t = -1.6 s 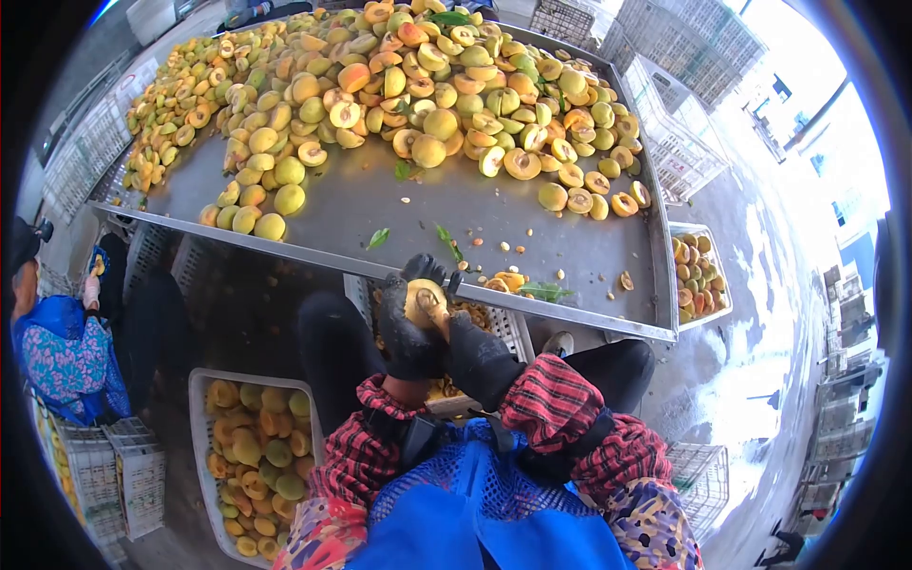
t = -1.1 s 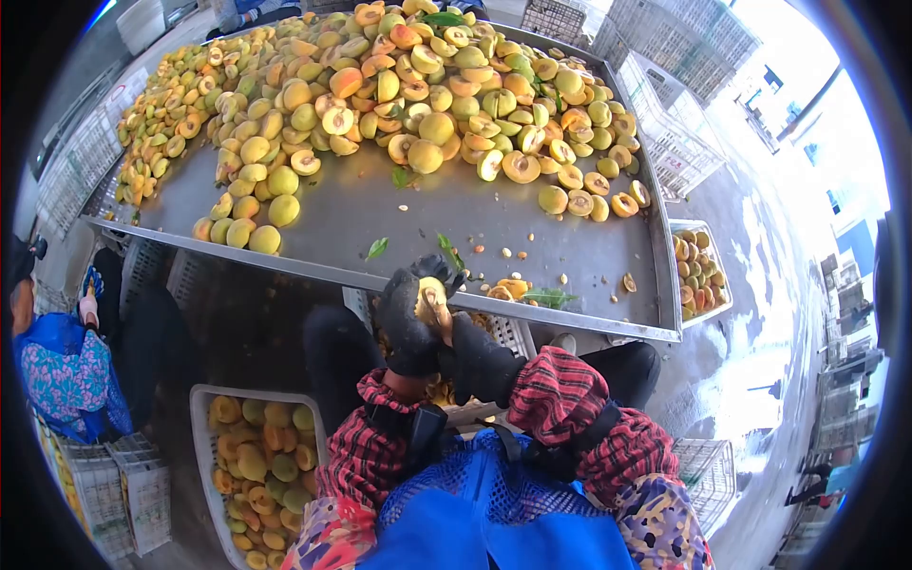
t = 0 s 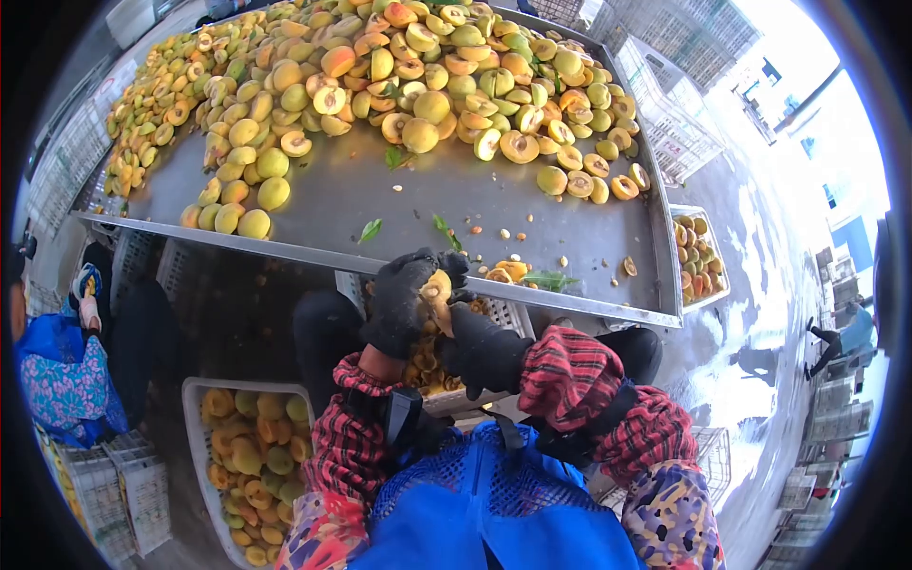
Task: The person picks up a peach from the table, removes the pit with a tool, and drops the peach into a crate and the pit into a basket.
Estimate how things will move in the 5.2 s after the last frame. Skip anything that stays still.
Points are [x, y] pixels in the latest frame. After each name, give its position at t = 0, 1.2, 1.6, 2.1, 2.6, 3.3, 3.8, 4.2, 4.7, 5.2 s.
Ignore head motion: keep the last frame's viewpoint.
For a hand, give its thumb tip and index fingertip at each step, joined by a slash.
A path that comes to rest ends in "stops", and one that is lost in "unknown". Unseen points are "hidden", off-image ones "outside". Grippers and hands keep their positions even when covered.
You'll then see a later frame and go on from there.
wooden-handled pitting tool: [442, 313] [453, 325] [449, 327] [436, 314] [472, 313] hidden hidden hidden hidden [532, 337]
yellow peach half: [436, 291] [446, 299] [444, 297] [421, 293] [360, 336] hidden hidden hidden hidden hidden
yellow peach half: [487, 144] [487, 144] [487, 144] [487, 144] [487, 144] [487, 144] [498, 135] [492, 183] [552, 215] [544, 219]
left hand: [446, 285]/[440, 272] [447, 298]/[446, 276] [448, 291]/[449, 271] [401, 274]/[419, 256] [321, 319]/[347, 292] [239, 334]/[229, 317] [505, 139]/[486, 134] [497, 179]/[489, 173] [558, 214]/[555, 196] [554, 221]/[561, 208]
right hand: [443, 349]/[443, 327] [442, 352]/[445, 358] [446, 360]/[450, 345] [448, 341]/[451, 328] [469, 347]/[475, 338] [500, 376]/[497, 371] [495, 353]/[486, 360] [496, 372]/[492, 363] [498, 372]/[494, 362] [537, 360]/[528, 350]

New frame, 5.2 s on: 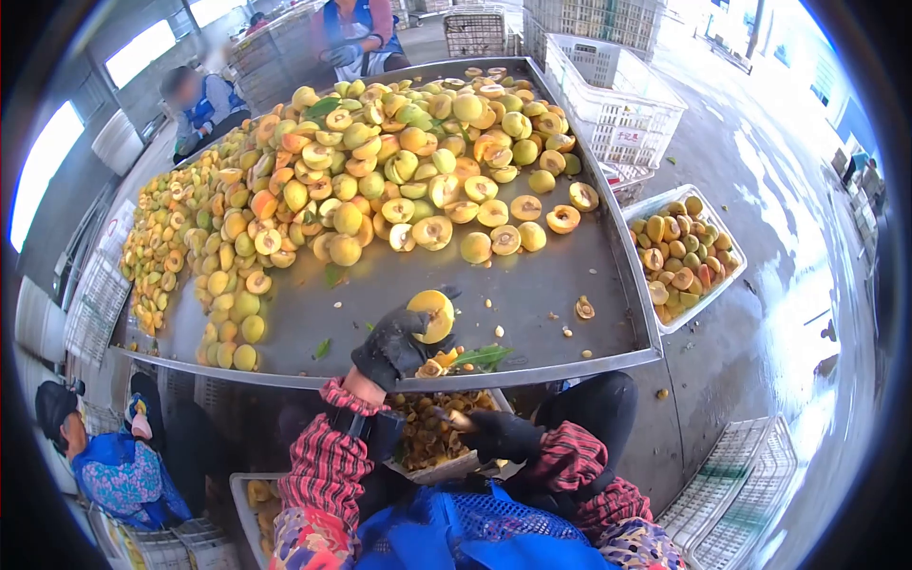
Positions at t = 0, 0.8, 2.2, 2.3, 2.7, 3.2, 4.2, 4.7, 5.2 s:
wooden-handled pitting tool: [460, 420] [408, 417] [390, 402] [393, 402] [396, 401] [394, 400] [365, 424] [403, 427] hidden
yellow peach half: [430, 315] [388, 402] [380, 386] [384, 386] [384, 385] [374, 387] [365, 391] [326, 421] hidden
left hand: [425, 322]/[448, 296] [351, 379]/[389, 356] [369, 375]/[377, 361] [375, 375]/[381, 364] [379, 378]/[381, 365] [356, 372]/[376, 361] [334, 378]/[359, 361] [296, 406]/[313, 390] [260, 510]/[255, 511]
right hand: [463, 443]/[463, 431] [411, 444]/[413, 418] [394, 425]/[396, 403] [398, 425]/[401, 405] [407, 428]/[410, 411] [405, 432]/[402, 413] [358, 446]/[364, 444] [393, 453]/[393, 446] [458, 458]/[459, 451]

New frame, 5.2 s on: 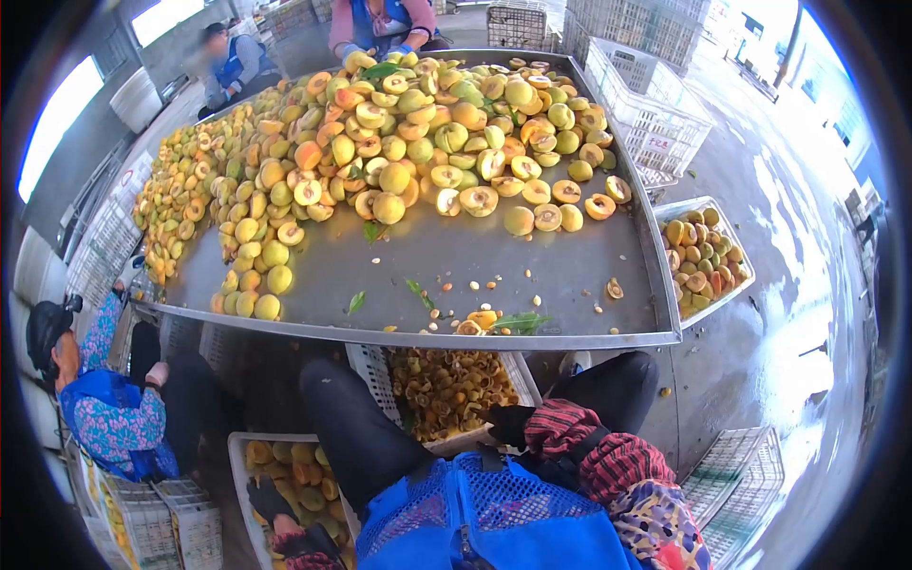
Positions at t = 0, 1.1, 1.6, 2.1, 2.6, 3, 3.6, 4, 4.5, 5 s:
wooden-handled pitting tool: hidden [485, 371] [493, 348] [489, 366] [465, 369] [453, 365] [451, 359] [447, 368] [442, 376] [441, 373]
yellow peach half: [449, 202] [451, 229] [440, 328] [437, 345] [439, 354] [431, 354] [434, 352] [432, 355] [426, 362] [426, 360]
left hand: [260, 472]/[253, 473] [454, 227]/[446, 216] [429, 310]/[450, 297] [432, 341]/[447, 312] [435, 344]/[438, 309] [405, 335]/[431, 312] [402, 325]/[435, 311] [440, 344]/[441, 326] [440, 351]/[439, 333] [426, 339]/[437, 332]
right hand: [480, 427]/[479, 421] [486, 385]/[476, 381] [490, 386]/[483, 358] [477, 395]/[478, 376] [465, 391]/[469, 376] [449, 387]/[448, 365] [445, 383]/[441, 360] [449, 396]/[443, 366] [439, 406]/[447, 388] [441, 405]/[435, 392]

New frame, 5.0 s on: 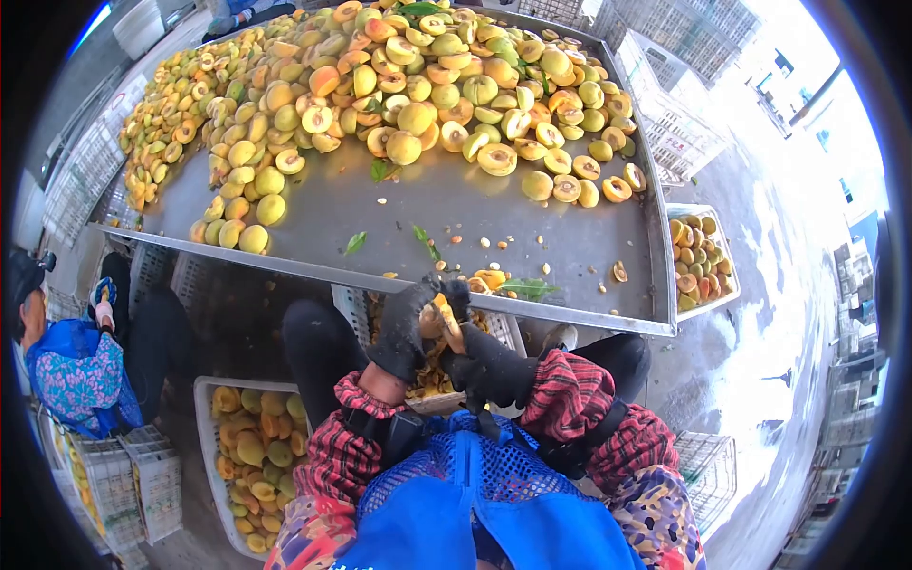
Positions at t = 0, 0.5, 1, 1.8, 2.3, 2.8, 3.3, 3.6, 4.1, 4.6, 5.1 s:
wooden-handled pitting tool: [452, 331] [446, 325] [446, 333] [439, 337] [440, 340] [450, 343] [487, 338] hidden hidden hidden [502, 320]
yellow peach half: [435, 315] [434, 307] [432, 315] [429, 317] [431, 320] [446, 317] [357, 338] [247, 432] hidden hidden hidden
yellow peach half: [475, 147] [475, 147] [475, 147] [475, 147] [475, 147] [475, 147] [475, 147] [475, 147] [475, 147] [460, 166] [449, 286]
left hand: [440, 291]/[451, 286] [419, 275]/[446, 270] [435, 291]/[451, 288] [434, 300]/[447, 294] [425, 293]/[449, 293] [433, 291]/[457, 286] [334, 315]/[357, 299] [232, 400]/[227, 393] [447, 149]/[442, 138] [463, 161]/[465, 151] [424, 252]/[468, 239]
right hand: [449, 365]/[442, 350] [442, 347]/[440, 327] [447, 363]/[442, 352] [434, 367]/[434, 366] [431, 365]/[439, 376] [446, 366]/[439, 374] [478, 372]/[466, 368] [473, 398]/[471, 386] [500, 384]/[499, 371] [494, 380]/[492, 368] [504, 352]/[501, 327]

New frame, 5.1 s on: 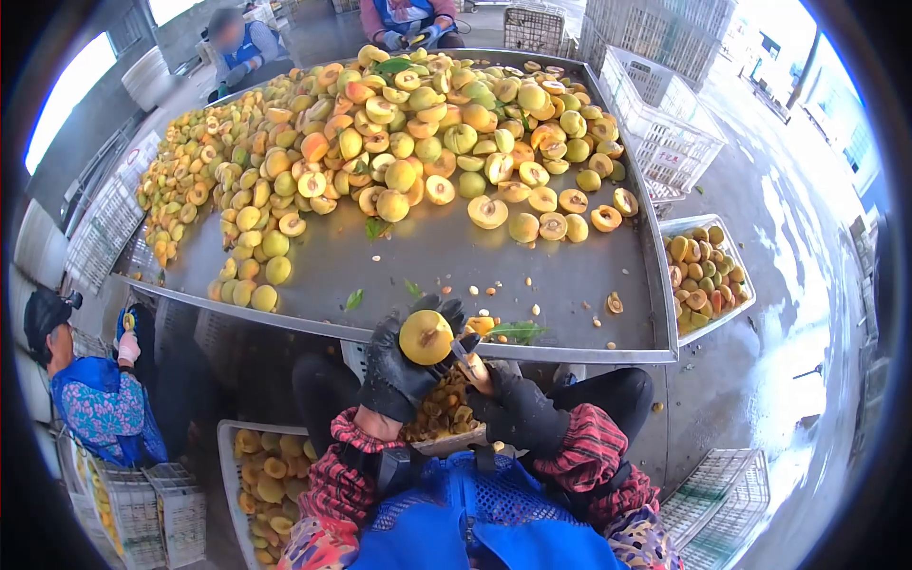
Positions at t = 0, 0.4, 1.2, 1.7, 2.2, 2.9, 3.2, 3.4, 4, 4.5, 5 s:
wooden-handled pitting tool: [472, 368] [445, 385] [434, 385] [425, 394] [416, 395] [458, 398] [472, 411] [471, 408] [479, 394] [488, 378] [443, 374]
yellow peach half: [426, 338] [419, 368] [420, 364] [419, 367] [417, 368] [362, 380] hidden hidden hidden hidden hidden
large yellow peach half: [487, 211] [487, 211] [487, 211] [487, 211] [487, 211] [487, 211] [487, 211] [487, 211] [506, 211] [423, 293] [416, 361]
left hand: [396, 310]/[437, 294] [382, 341]/[426, 322] [418, 357]/[418, 345] [408, 359]/[416, 346] [393, 354]/[418, 338] [340, 361]/[358, 345] [237, 420]/[230, 414] [270, 348]/[277, 345] [513, 206]/[499, 196] [395, 268]/[432, 258] [407, 341]/[421, 317]
right hand: [473, 398]/[472, 374] [442, 408]/[447, 392] [435, 414]/[443, 397] [426, 428]/[431, 413] [412, 417]/[410, 420] [449, 419]/[454, 419] [463, 426]/[468, 423] [461, 421]/[466, 420] [469, 411]/[472, 406] [485, 403]/[480, 394] [445, 398]/[446, 383]

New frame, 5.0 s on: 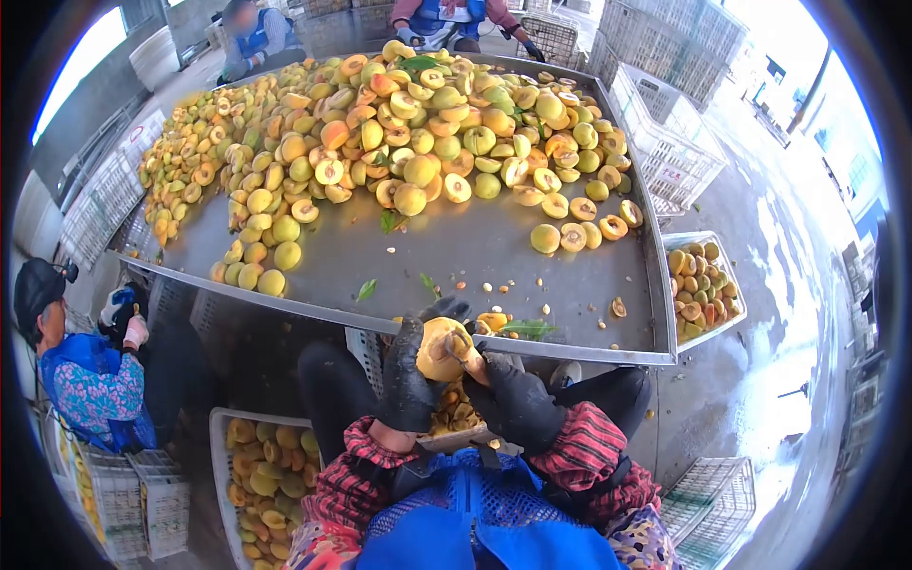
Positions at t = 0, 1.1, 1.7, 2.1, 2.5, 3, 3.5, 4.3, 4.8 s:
wooden-handled pitting tool: [472, 362] [444, 376] [431, 379] [427, 379] [423, 380] [423, 379] [421, 378] [418, 383] [416, 386]
large yellow peach half: [442, 349] [430, 358] [419, 368] [413, 367] [416, 365] [418, 364] [412, 357] [409, 369] [412, 371]
left hand: [440, 327]/[450, 306] [430, 352]/[426, 334] [421, 354]/[429, 339] [416, 356]/[417, 338] [412, 355]/[408, 339] [413, 355]/[404, 335] [393, 344]/[397, 333] [407, 363]/[398, 343] [409, 361]/[404, 344]
right hand: [472, 386]/[474, 371] [443, 407]/[438, 392] [433, 415]/[424, 394] [428, 416]/[420, 398] [418, 411]/[420, 396] [418, 409]/[415, 397] [419, 399]/[423, 379] [424, 406]/[430, 394] [420, 411]/[423, 400]

